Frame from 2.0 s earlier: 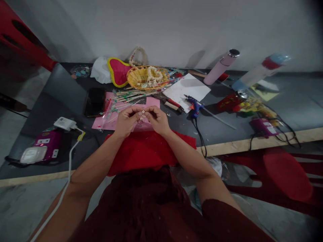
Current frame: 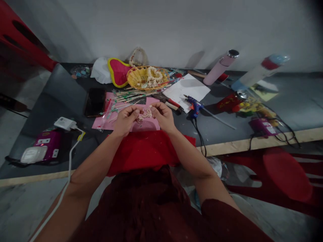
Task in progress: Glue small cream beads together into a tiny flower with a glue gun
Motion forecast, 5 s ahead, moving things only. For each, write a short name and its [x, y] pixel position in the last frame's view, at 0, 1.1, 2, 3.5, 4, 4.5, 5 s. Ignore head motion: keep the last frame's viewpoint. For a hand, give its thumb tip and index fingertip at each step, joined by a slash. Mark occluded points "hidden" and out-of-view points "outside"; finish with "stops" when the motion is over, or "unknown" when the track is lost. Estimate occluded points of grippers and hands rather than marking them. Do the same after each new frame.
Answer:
blue hot glue gun: [194, 105] [194, 105] [194, 105] hidden [195, 104] [174, 101] [163, 109]
tiny cream bead flower: [140, 110] [144, 115] [145, 115] [141, 111] [139, 111] [138, 109] [137, 107]
left hand: [140, 111]/[142, 110] [144, 115]/[145, 116] [145, 117]/[145, 116] [142, 112]/[141, 113] [139, 113]/[139, 114] [138, 111]/[138, 111] [137, 108]/[137, 108]
right hand: [151, 108]/[151, 108] [146, 115]/[144, 114] [147, 115]/[147, 114] [185, 102]/[184, 100] [195, 108]/[197, 114] [170, 111]/[171, 106] [163, 116]/[162, 113]

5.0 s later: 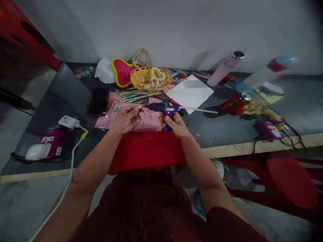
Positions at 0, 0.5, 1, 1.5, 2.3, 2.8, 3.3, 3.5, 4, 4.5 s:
blue hot glue gun: [166, 110] [166, 110] [165, 111] [189, 97] [195, 103] stops
tiny cream bead flower: [140, 107] [140, 108] [139, 107] [137, 105] [137, 106] [143, 110] [147, 113] stops
left hand: [140, 108]/[140, 108] [140, 109]/[141, 110] [140, 109]/[140, 108] [137, 106]/[137, 107] [137, 106]/[138, 108] [142, 110]/[143, 112] [147, 114]/[147, 114] [147, 114]/[148, 115] stops
right hand: [166, 117]/[165, 113] [165, 118]/[165, 114] [164, 119]/[163, 115] [193, 96]/[185, 103] [160, 113]/[155, 112] [158, 115]/[156, 117] [153, 113]/[151, 114] stops

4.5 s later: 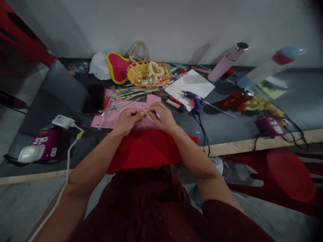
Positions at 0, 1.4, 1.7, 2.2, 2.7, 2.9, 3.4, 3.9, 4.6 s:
right hand: [149, 113]/[147, 114] [150, 112]/[149, 113] [149, 114]/[147, 114] [149, 114]/[147, 115] [149, 114]/[146, 113] [149, 115]/[147, 115] [148, 115]/[147, 116] [151, 112]/[148, 106] [147, 117]/[144, 114]

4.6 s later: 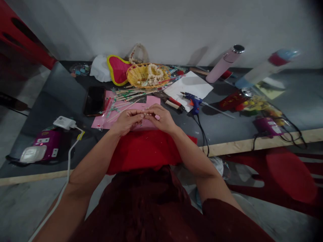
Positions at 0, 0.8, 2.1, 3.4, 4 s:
blue hot glue gun: [194, 101] [193, 100] [164, 111] [163, 111] [193, 93]
tiny cream bead flower: [145, 114] [141, 109] [140, 109] [139, 109] [137, 106]
left hand: [145, 116]/[146, 115] [141, 110]/[141, 112] [139, 109]/[139, 110] [139, 109]/[139, 110] [136, 107]/[137, 108]
right hand: [147, 118]/[144, 114] [195, 104]/[198, 109] [168, 116]/[164, 114] [166, 117]/[164, 114] [194, 93]/[193, 99]

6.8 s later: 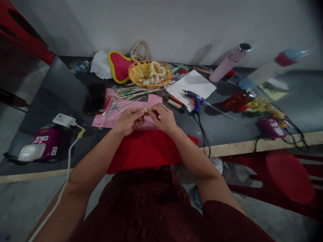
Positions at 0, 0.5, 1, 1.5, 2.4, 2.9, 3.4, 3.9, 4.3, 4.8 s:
left hand: [146, 111]/[148, 112] [146, 112]/[148, 112] [146, 113]/[148, 113] [147, 112]/[147, 114] [143, 109]/[142, 110] [143, 109]/[141, 110] [143, 109]/[142, 111] [145, 111]/[144, 113] stops
right hand: [151, 113]/[148, 112] [147, 117]/[145, 108] [149, 116]/[145, 112] [148, 116]/[146, 111] [155, 109]/[152, 108] [155, 109]/[153, 109] [156, 109]/[155, 115] [151, 113]/[148, 112] stops

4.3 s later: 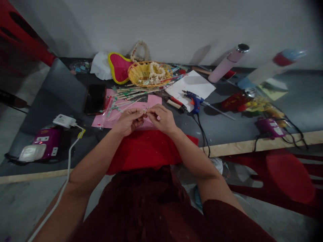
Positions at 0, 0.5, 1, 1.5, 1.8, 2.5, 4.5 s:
blue hot glue gun: [195, 99] [195, 99] [195, 99] [194, 99] [189, 101] [167, 110] [196, 93]
tiny cream bead flower: [145, 111] [145, 111] [142, 109] [142, 109] [141, 109] [139, 108] [135, 103]
left hand: [145, 112]/[144, 114] [145, 112]/[143, 114] [141, 109]/[141, 111] [141, 109]/[141, 111] [140, 109]/[140, 111] [139, 108]/[139, 110] [134, 104]/[135, 105]
right hand: [149, 115]/[147, 113] [151, 112]/[148, 112] [168, 101]/[169, 100] [197, 104]/[199, 109] unknown

